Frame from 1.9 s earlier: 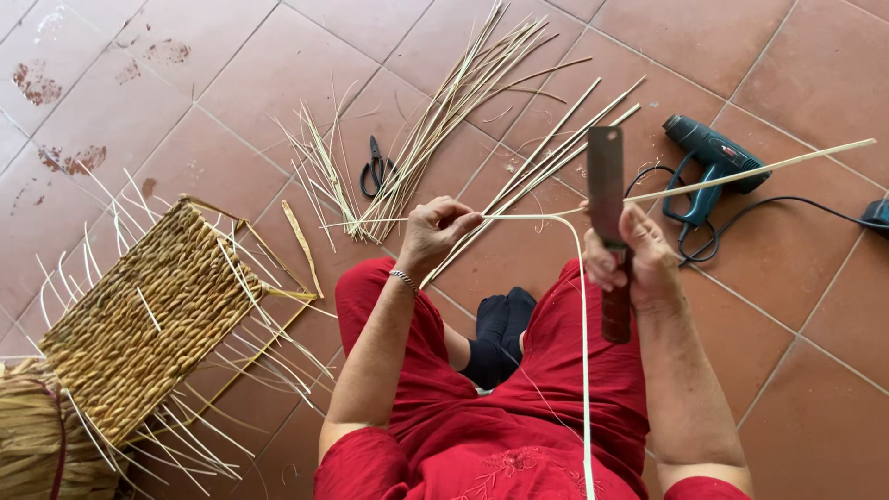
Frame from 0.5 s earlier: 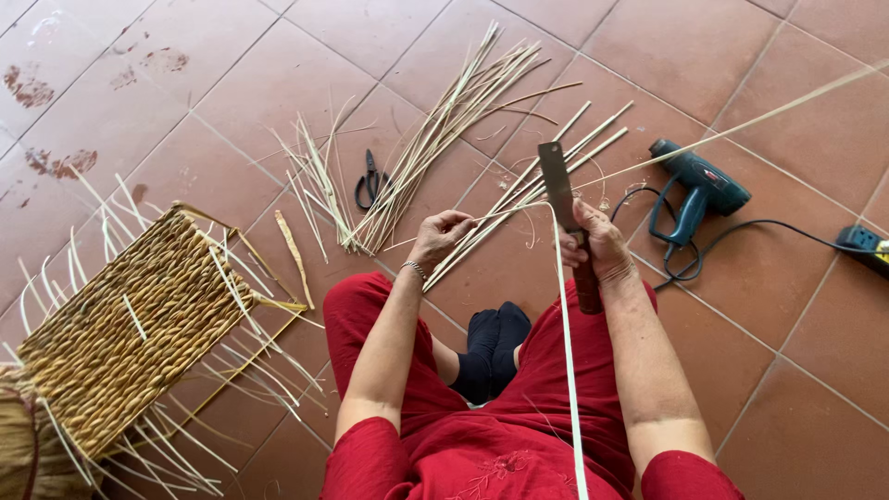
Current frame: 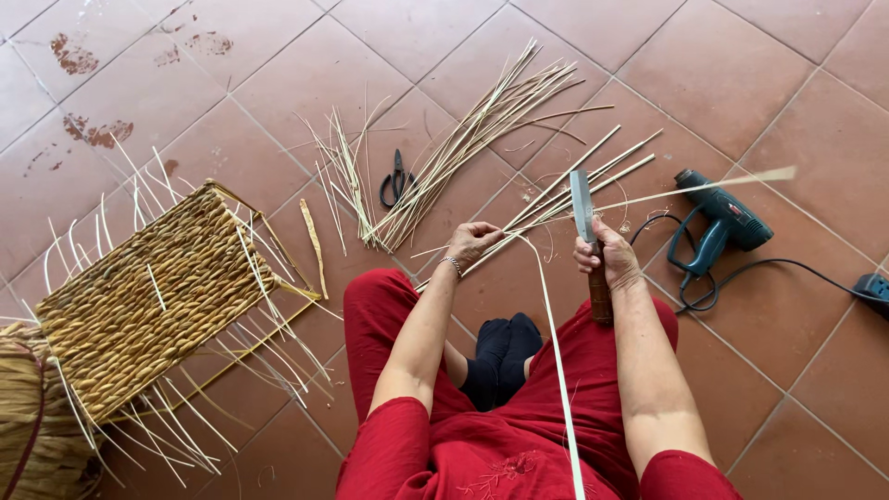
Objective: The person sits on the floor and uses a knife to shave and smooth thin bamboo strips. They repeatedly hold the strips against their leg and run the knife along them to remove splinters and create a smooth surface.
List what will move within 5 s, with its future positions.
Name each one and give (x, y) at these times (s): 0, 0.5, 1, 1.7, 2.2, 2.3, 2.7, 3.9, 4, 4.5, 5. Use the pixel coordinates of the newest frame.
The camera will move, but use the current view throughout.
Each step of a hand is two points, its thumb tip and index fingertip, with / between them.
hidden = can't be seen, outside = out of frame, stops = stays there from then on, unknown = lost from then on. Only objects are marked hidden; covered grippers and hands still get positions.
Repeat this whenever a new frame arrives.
wooden-handled knife: (590, 247) (554, 265) (548, 291) (518, 300) (506, 305) (503, 302) (514, 313) (554, 281) (552, 276) (526, 294) (408, 334)
long bamboo strip: (520, 236) (694, 214) (710, 170) (502, 124) (455, 116) (449, 109) hidden (405, 275) (378, 288) (355, 310) (337, 335)
thin bamboo strip: (667, 193) (688, 161) (673, 141) (514, 132) (466, 109) (465, 104) hidden (426, 354) (411, 355) (384, 372) (280, 406)
left hand: (500, 234)/(500, 235) (523, 231)/(524, 239) (549, 229)/(548, 205) (496, 180)/(501, 183) (458, 134)/(466, 136) (454, 128)/(464, 130) (423, 82)/(426, 68) (312, 307)/(316, 301) (294, 319)/(298, 316) (254, 357)/(256, 350) (319, 367)/(314, 360)
right hand: (595, 213)/(584, 225) (555, 232)/(531, 237) (527, 251)/(522, 262) (498, 250)/(488, 248) (493, 274)/(486, 272) (492, 274)/(485, 273) (510, 279)/(500, 277) (567, 252)/(518, 254) (563, 245)/(521, 247) (530, 278)/(493, 266) (405, 321)/(376, 288)

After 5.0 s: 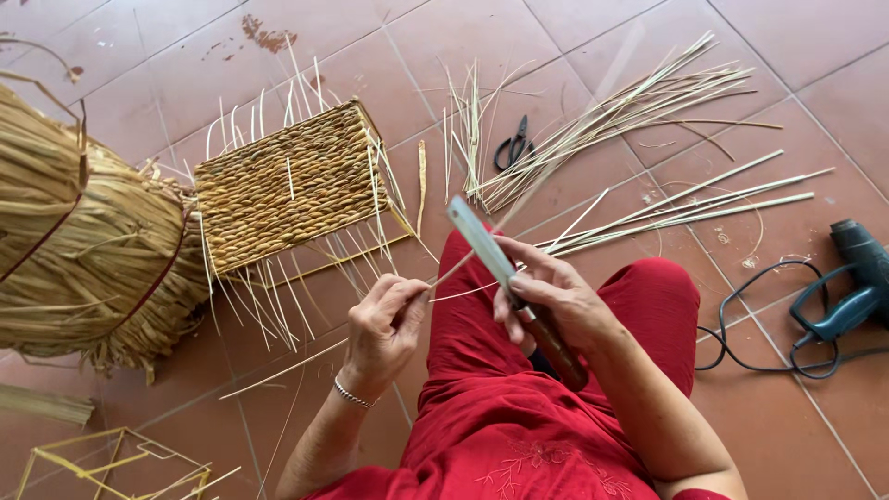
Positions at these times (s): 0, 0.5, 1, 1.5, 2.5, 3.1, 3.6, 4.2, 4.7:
wooden-handled knife: (517, 293) (489, 271) (478, 264) (516, 252) (597, 213) (497, 274) (536, 254) (524, 269) (568, 250)
long bamboo strip: (451, 271) (448, 272) (454, 258) (442, 283) (399, 288) (441, 279) (443, 286) (413, 282) (443, 253)
thin bamboo strip: (479, 289) (434, 289) (424, 290) (486, 283) stops
left hand: (427, 294)/(424, 286) (392, 317)/(385, 312) (418, 302)/(419, 294) (378, 338)/(380, 329) (377, 319)/(382, 306) (434, 291)/(436, 282) (410, 312)/(419, 306) (423, 276)/(428, 271) (74, 102)/(40, 66)
right hand: (521, 279)/(497, 241) (488, 256)/(473, 252) (478, 251)/(467, 251) (516, 239)/(501, 239) (601, 190)/(581, 180) (494, 263)/(484, 254) (539, 239)/(535, 230) (529, 255)/(513, 225) (575, 237)/(543, 202)

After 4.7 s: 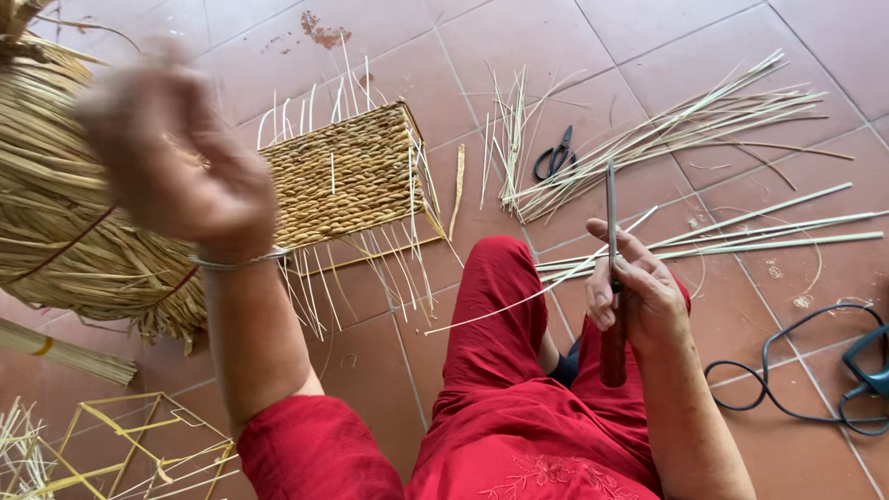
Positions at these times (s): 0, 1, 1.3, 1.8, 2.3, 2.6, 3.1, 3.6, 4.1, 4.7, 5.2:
wooden-handled knife: (613, 275) (546, 268) (523, 282) (542, 271) (503, 293) (539, 280) (593, 259) (666, 245) (649, 272) (606, 270) (560, 307)
long bamboo strip: (484, 262) (556, 208) (534, 230) (511, 261) (519, 256) (501, 274) (490, 273) (453, 282) (182, 257) (325, 266) (407, 258)
left hand: (190, 95)/(167, 62) (470, 272)/(473, 263) (477, 265)/(480, 255) (457, 296)/(462, 291) (464, 297)/(470, 286) (456, 304)/(458, 303) (387, 323)/(389, 323) (344, 321)/(344, 321) (176, 248)/(157, 253) (283, 265)/(289, 268) (520, 272)/(516, 250)
right hand: (623, 262)/(592, 224) (544, 252)/(530, 223) (517, 268)/(503, 247) (544, 256)/(534, 252) (502, 281)/(498, 276) (539, 268)/(534, 261) (596, 245)/(592, 238) (675, 225)/(664, 219) (645, 242)/(636, 214) (624, 248)/(586, 221) (577, 282)/(531, 262)

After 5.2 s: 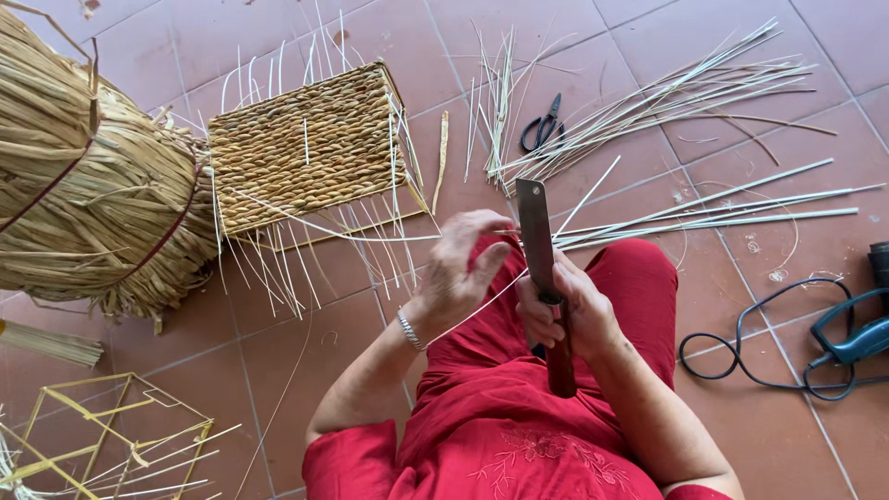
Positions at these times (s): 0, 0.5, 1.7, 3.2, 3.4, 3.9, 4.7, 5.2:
wooden-handled knife: (546, 287) (577, 311) (578, 330) (581, 320) (581, 319) (566, 309) (569, 321) (603, 331)
long bamboo strip: (382, 239) (396, 250) (402, 233) (400, 232) (403, 228) (407, 254) (417, 262) (421, 271)
left hand: (504, 250)/(499, 227) (531, 255)/(536, 247) (539, 280)/(538, 270) (531, 272)/(532, 264) (533, 275)/(535, 270) (540, 273)/(539, 269) (539, 286)/(533, 282) (465, 463)/(475, 462)
right hand: (564, 262)/(516, 240) (606, 283)/(546, 252) (605, 305)/(541, 267) (609, 294)/(541, 268) (612, 296)/(544, 271) (596, 287)/(548, 263) (602, 301)/(547, 287) unknown

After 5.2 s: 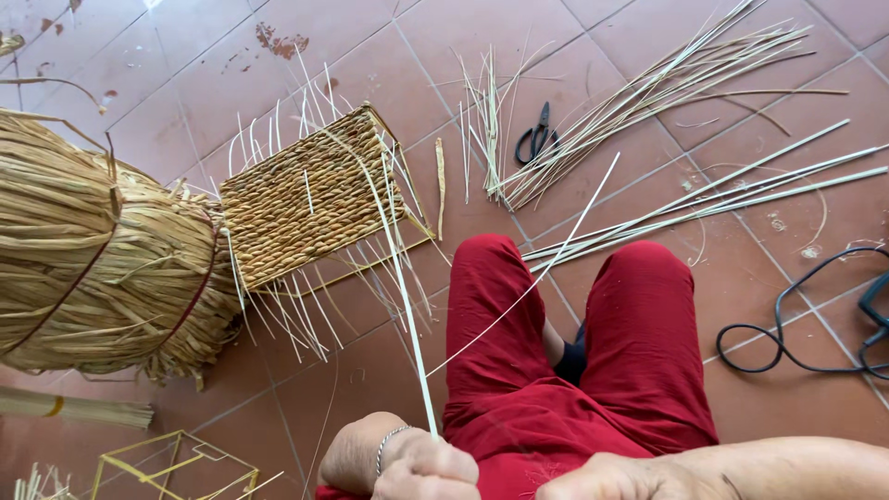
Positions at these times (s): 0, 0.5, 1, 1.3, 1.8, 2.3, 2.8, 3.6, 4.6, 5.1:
wooden-handled knife: (593, 326) (633, 335) (682, 347) (666, 283) (670, 222) (708, 183) (577, 270) (575, 218) (591, 190) (548, 241)
long bamboo strip: (403, 292) (403, 330) (367, 351) (381, 358) (486, 307) (497, 260) (522, 242) (513, 223) (505, 221) (673, 194)
split bamboo sliver: hidden hidden (609, 363) (582, 299) (592, 234) (610, 190) (687, 156) (659, 149) (653, 141) (613, 138)
left hand: (470, 478)/(478, 476) (493, 491)/(490, 459) (508, 389)/(493, 372) (521, 369)/(501, 354) (510, 307)/(476, 305) (501, 259)/(490, 259) (532, 249)/(507, 257) (504, 226)/(497, 228) (485, 212)/(484, 210) (512, 207)/(509, 214)

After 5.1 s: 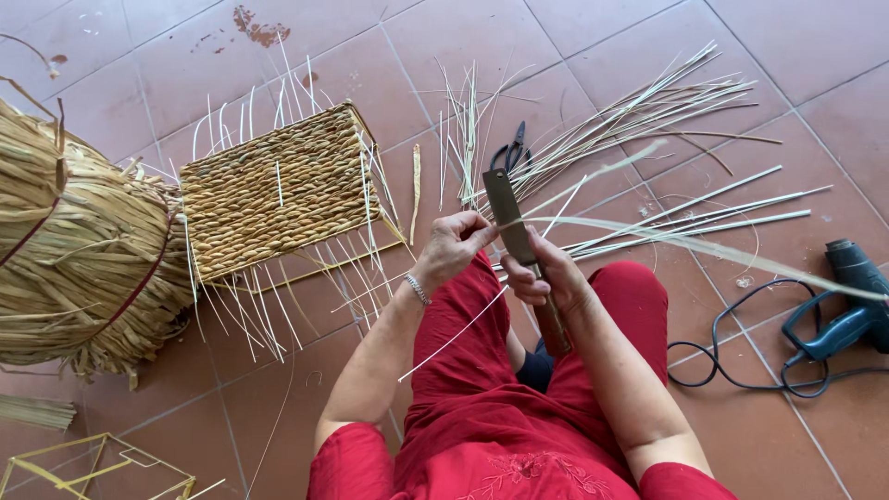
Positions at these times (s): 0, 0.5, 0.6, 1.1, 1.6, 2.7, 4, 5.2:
wooden-handled knife: (526, 264) (549, 297) (555, 306) (598, 370) (580, 274) (524, 315) (550, 277) (651, 307)
long bamboo strip: (639, 232) (744, 390) (785, 416) (531, 389) (507, 315) (507, 335) (480, 391) (610, 64)
split bamboo sliver: (590, 178) (642, 241) (657, 260) (798, 431) (798, 431) (798, 431) (798, 431) hidden
curled bamboo sliver: hidden hidden hidden (733, 286) (629, 203) (586, 235) hidden (777, 292)
left hand: (495, 230)/(492, 236) (476, 459)/(470, 444) (469, 477)/(461, 457) (477, 378)/(437, 383) (468, 306)/(463, 298) (485, 295)/(467, 298) (475, 292)/(474, 289) (578, 107)/(582, 105)
right hand: (534, 226)/(503, 236) (556, 468)/(502, 469) outside/(491, 499) (637, 362)/(557, 343) (609, 239)/(554, 234) (535, 289)/(495, 284) (554, 245)/(542, 246) (688, 280)/(656, 265)

